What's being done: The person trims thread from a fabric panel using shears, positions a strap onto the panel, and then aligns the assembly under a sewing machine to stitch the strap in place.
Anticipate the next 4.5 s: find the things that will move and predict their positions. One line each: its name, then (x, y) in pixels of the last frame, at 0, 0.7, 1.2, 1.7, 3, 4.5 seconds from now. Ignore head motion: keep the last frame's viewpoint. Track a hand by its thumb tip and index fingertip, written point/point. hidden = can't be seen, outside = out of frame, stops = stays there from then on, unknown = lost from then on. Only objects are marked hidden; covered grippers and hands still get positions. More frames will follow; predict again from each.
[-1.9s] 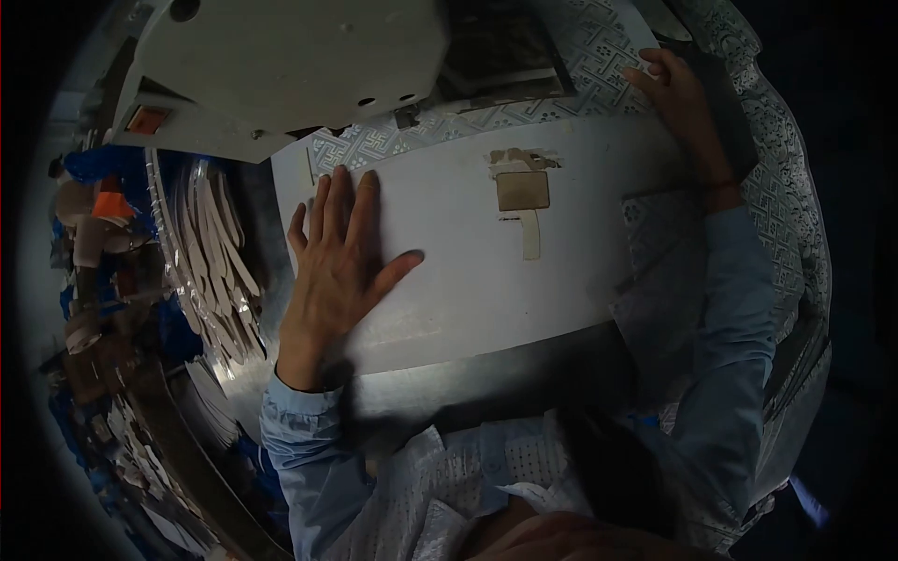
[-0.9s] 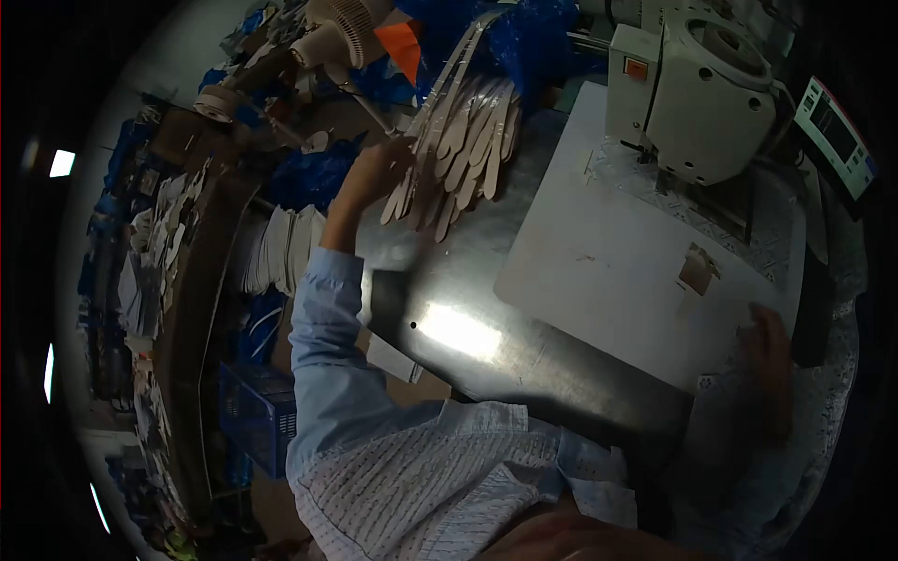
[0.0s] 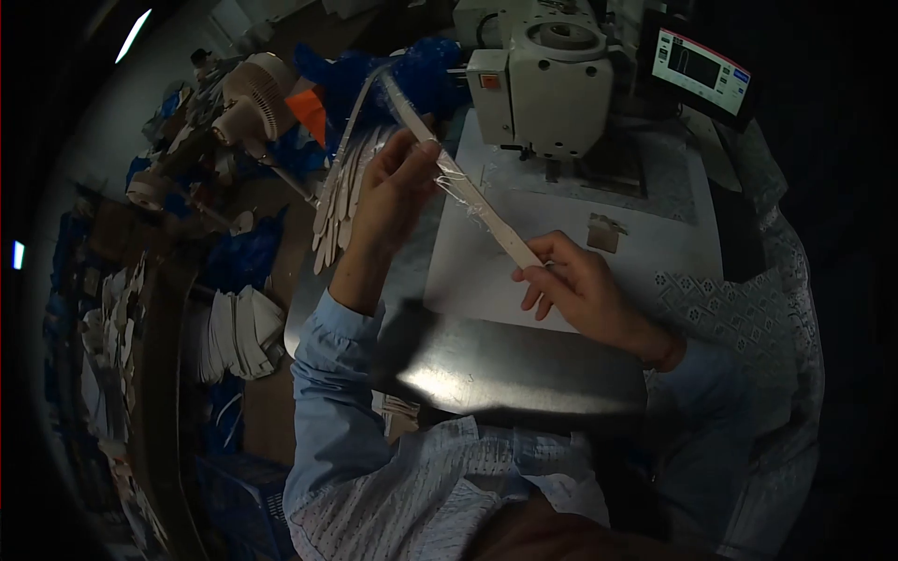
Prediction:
beige strap in clear wrap: (384, 73) (458, 212) (470, 214) (481, 208) (482, 208) (468, 219)
left hand: (420, 143)/(419, 126) (579, 260)/(609, 243) (559, 215)/(577, 194) (557, 203)/(575, 185) (560, 199)/(570, 189) (550, 216)/(565, 193)
right hand: (527, 285)/(517, 249) (624, 210)/(619, 206) (582, 168)/(577, 158) (587, 187)/(570, 171) (584, 182)/(567, 172) (583, 187)/(571, 181)

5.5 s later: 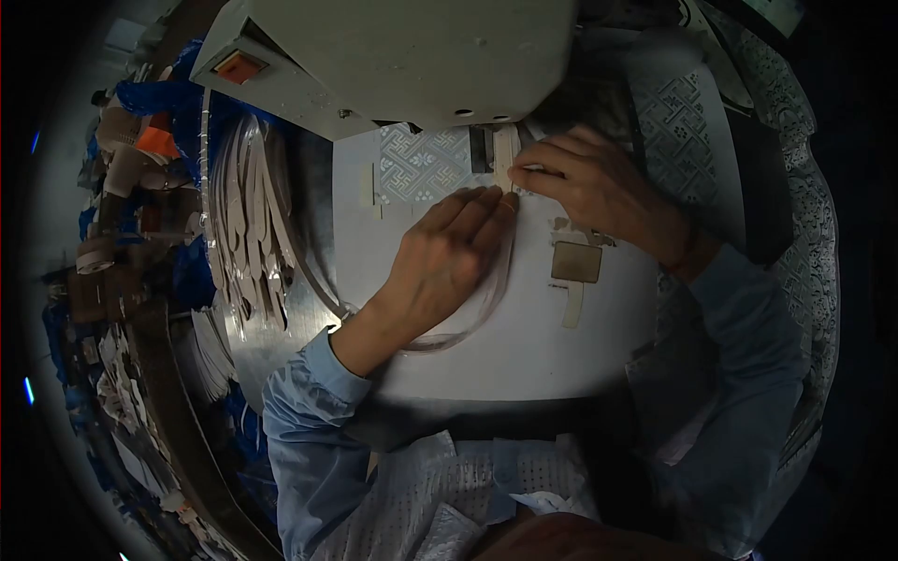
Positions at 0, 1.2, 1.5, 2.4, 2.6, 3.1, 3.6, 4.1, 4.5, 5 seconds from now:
grey patterned fabric panel: (666, 140) (666, 140) (666, 140) (496, 149) (498, 149) (490, 150) (494, 147) (485, 149) (475, 151) (433, 148)
beige strap in clear wrap: (341, 311) (341, 359) stops
left hand: (482, 238)/(505, 201) (410, 242)/(435, 201) (336, 125)/(346, 103) (317, 118)/(305, 102) (300, 117)/(290, 104) (290, 123)/(277, 106) (298, 121)/(281, 105) (295, 123)/(278, 104) (299, 124)/(289, 107) (315, 130)/(302, 98)
right hand: (546, 185)/(518, 177) (671, 26)/(663, 21) (677, 20)/(670, 12) (604, 10)/(609, 17) (604, 23)/(610, 20) (599, 212)/(605, 170) (600, 210)/(605, 168) (600, 207)/(605, 168) (605, 209)/(607, 168) (604, 204)/(599, 166)

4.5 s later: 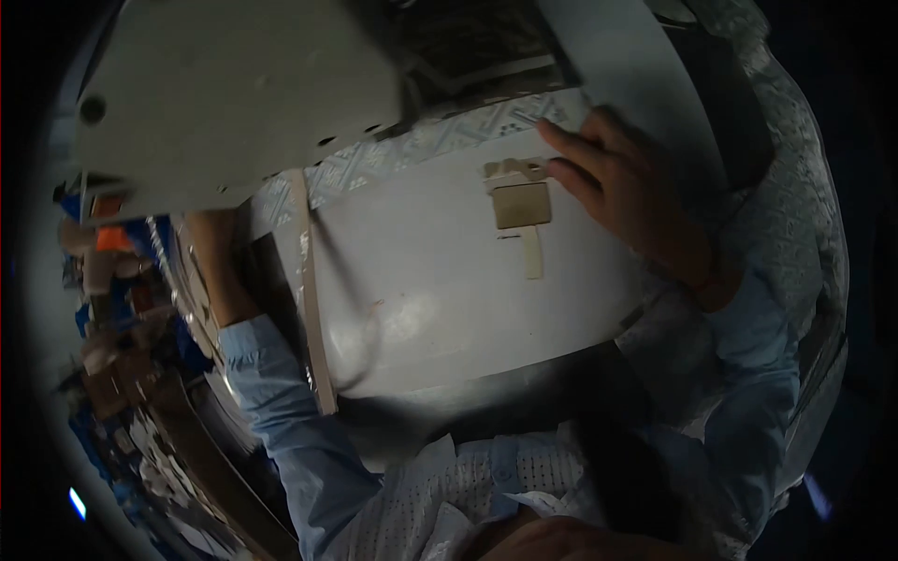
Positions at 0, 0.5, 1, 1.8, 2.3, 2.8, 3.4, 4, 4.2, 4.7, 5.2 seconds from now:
grey patterned fabric panel: (393, 154) (353, 164) (350, 164) (342, 165) stops
beige strap in clear wrap: (327, 410) (327, 410) (327, 410) (383, 442) (474, 476) (428, 513) (381, 499) (418, 439) (421, 426) (403, 431) (399, 425)
left hand: (230, 178)/(216, 164) (241, 181)/(221, 154) (241, 183)/(225, 163) (376, 373)/(390, 342) (431, 424)/(454, 329) (239, 290)/(601, 154) (466, 375)/(533, 364) (474, 238)/(510, 204) (446, 211)/(469, 173) (419, 193)/(438, 158) (414, 170)/(429, 141)
right hand: (557, 173)/(546, 127) (556, 167)/(538, 126) (557, 166)/(542, 127) (412, 454)/(405, 427) (602, 406)/(575, 410) (525, 440)/(504, 426) (605, 190)/(568, 169) (477, 102)/(481, 106) (436, 103)/(436, 91) (444, 109)/(419, 110) (462, 111)/(430, 116)

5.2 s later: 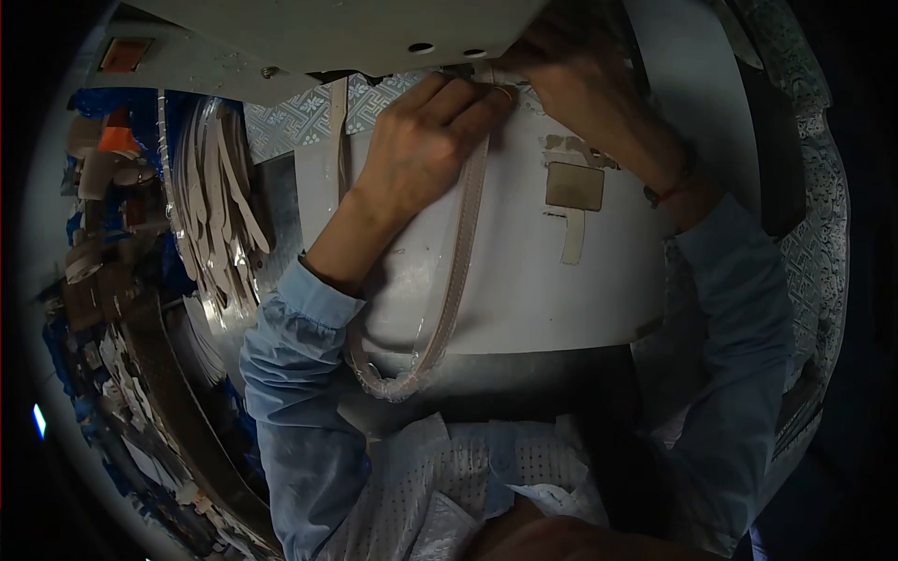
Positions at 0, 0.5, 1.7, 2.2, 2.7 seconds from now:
beige strap in clear wrap: (393, 390) (419, 391) (424, 371) (428, 398) (418, 384)
left hand: (475, 120)/(500, 95) (473, 147)/(503, 105) (465, 154)/(485, 113) (465, 185)/(485, 149) (457, 172)/(476, 135)

